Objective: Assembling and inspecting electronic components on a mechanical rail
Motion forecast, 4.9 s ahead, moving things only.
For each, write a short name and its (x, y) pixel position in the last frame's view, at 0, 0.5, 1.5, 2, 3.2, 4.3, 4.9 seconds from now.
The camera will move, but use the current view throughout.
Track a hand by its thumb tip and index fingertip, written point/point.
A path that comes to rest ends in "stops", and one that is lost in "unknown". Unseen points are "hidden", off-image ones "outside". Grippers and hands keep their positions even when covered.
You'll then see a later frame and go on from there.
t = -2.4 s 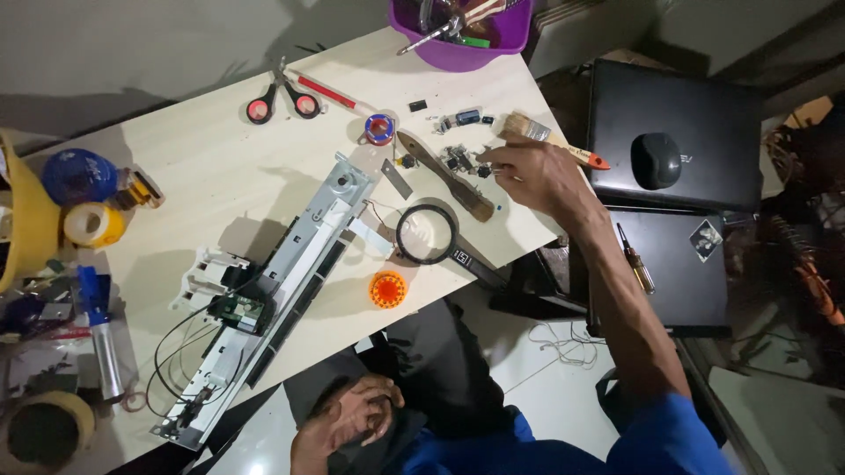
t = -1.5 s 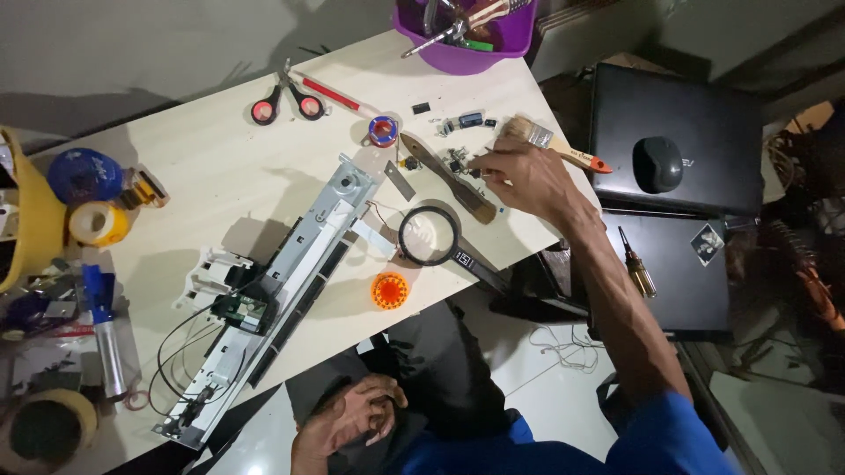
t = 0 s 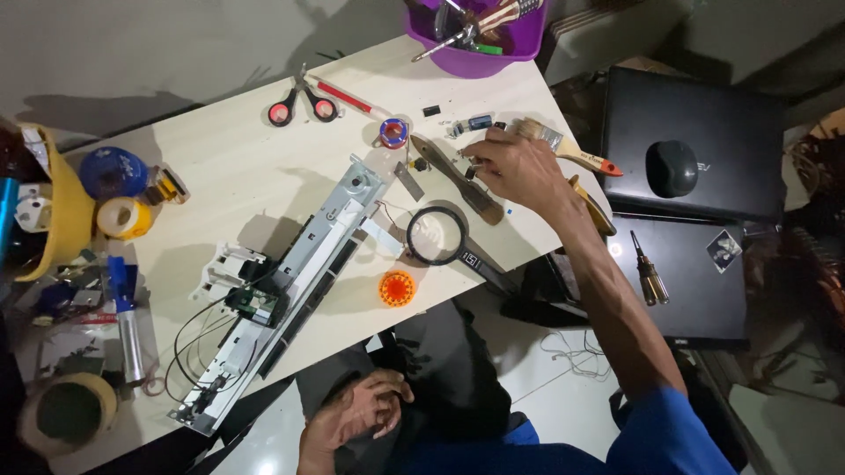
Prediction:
red-handled screwdriver: hidden hidden (527, 211) (534, 220) (500, 345) hidden hidden
small silver screw: hidden hidden (492, 203) (500, 208) hidden (380, 319) (376, 287)
left hand: (350, 385)/(403, 383) (350, 385)/(402, 379) (360, 384)/(409, 379) (363, 384)/(412, 378) (456, 342)/(459, 339) (379, 323)/(383, 323) (375, 285)/(377, 286)
right hand: (487, 159)/(467, 150) (468, 157)/(461, 159) (491, 205)/(498, 203) (497, 212)/(505, 208) (463, 354)/(460, 347) (486, 256)/(477, 243) (487, 255)/(478, 242)

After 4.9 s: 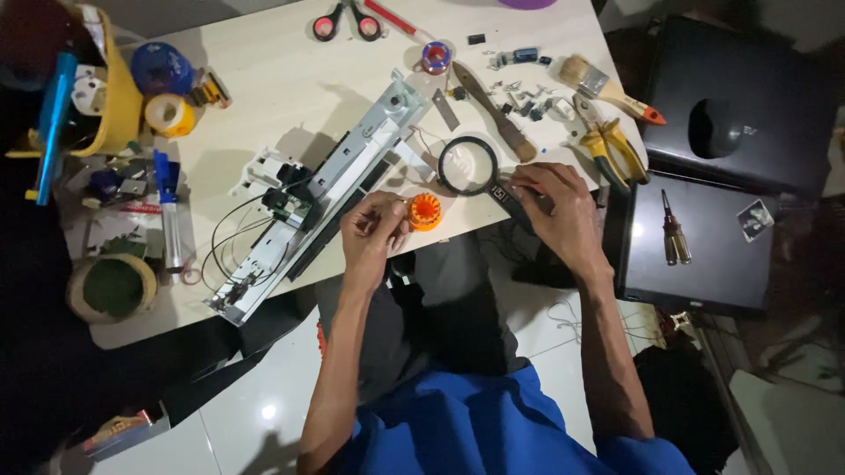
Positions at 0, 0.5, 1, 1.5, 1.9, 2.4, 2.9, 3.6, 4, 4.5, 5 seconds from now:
small silver screw: (405, 205) (401, 203) (400, 201) (405, 199) (407, 200) (405, 201) (407, 202) (409, 203) (407, 204) (398, 211) (419, 227)
left hand: (405, 202)/(407, 205) (400, 203)/(402, 206) (401, 203)/(402, 202) (402, 198)/(405, 201) (404, 197)/(404, 202) (404, 199)/(402, 204) (405, 201)/(405, 208) (407, 202)/(409, 207) (406, 204)/(409, 207) (397, 209)/(400, 209) (412, 220)/(415, 221)
right hand: (516, 188)/(509, 173) (516, 185)/(516, 167) (483, 200)/(478, 191) (445, 215)/(443, 211) (444, 213)/(443, 212) (442, 212)/(443, 211) (441, 220)/(442, 216) (445, 217)/(445, 216) (449, 211)/(445, 215) (444, 214)/(450, 209) (437, 232)/(439, 221)

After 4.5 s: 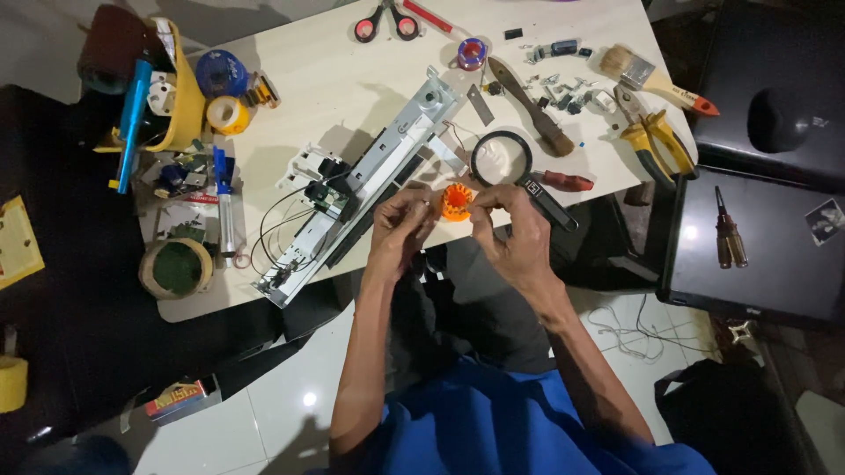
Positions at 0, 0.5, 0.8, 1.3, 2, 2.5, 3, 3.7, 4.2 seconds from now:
small silver screw: (429, 205) (447, 218) (462, 218) (466, 218) (471, 217) (470, 216) (469, 216) (471, 214) (466, 208)
left hand: (428, 203)/(432, 203) (441, 212)/(445, 214) (456, 218)/(459, 216) (461, 216)/(462, 212) (465, 216)/(465, 210) (466, 216)/(463, 210) (464, 216)/(463, 209) (469, 214)/(469, 213) (465, 210)/(471, 220)
right hand: (473, 207)/(479, 202) (463, 224)/(466, 212) (480, 223)/(481, 216) (487, 219)/(489, 211) (484, 219)/(486, 214) (485, 215)/(485, 213) (478, 218)/(481, 215) (476, 220)/(479, 213) (536, 186)/(533, 178)

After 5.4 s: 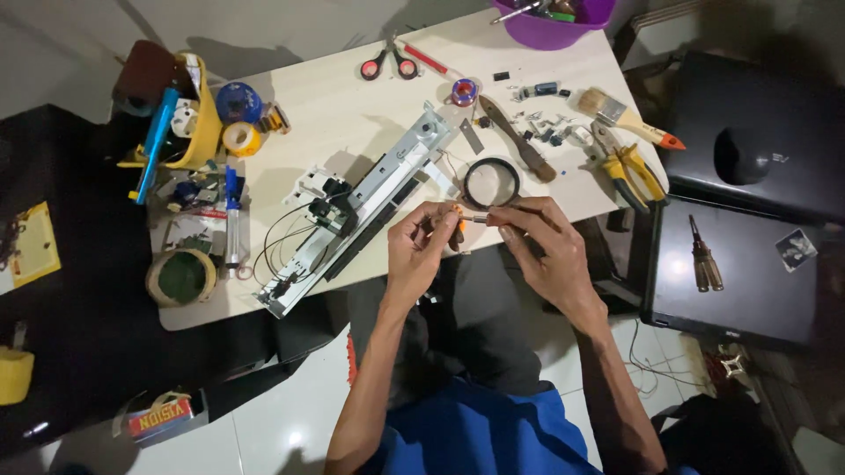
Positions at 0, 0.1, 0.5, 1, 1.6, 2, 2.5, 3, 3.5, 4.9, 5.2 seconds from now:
red-handled screwdriver: (494, 220) (493, 220) (491, 221) (486, 223) (498, 207) (503, 156) (465, 99) (454, 105) stops
left hand: (456, 213)/(461, 221) (451, 214)/(456, 222) (455, 214)/(458, 223) (457, 216)/(459, 219) (411, 152)/(410, 146) (408, 123)/(406, 116) (409, 123)/(409, 118) (411, 130)/(415, 126) stops
right hand: (502, 222)/(488, 208) (504, 224)/(493, 209) (500, 221)/(488, 206) (494, 224)/(482, 211) (512, 208)/(492, 196) (487, 166)/(488, 167) (439, 143)/(454, 110) (435, 146)/(453, 114) stops

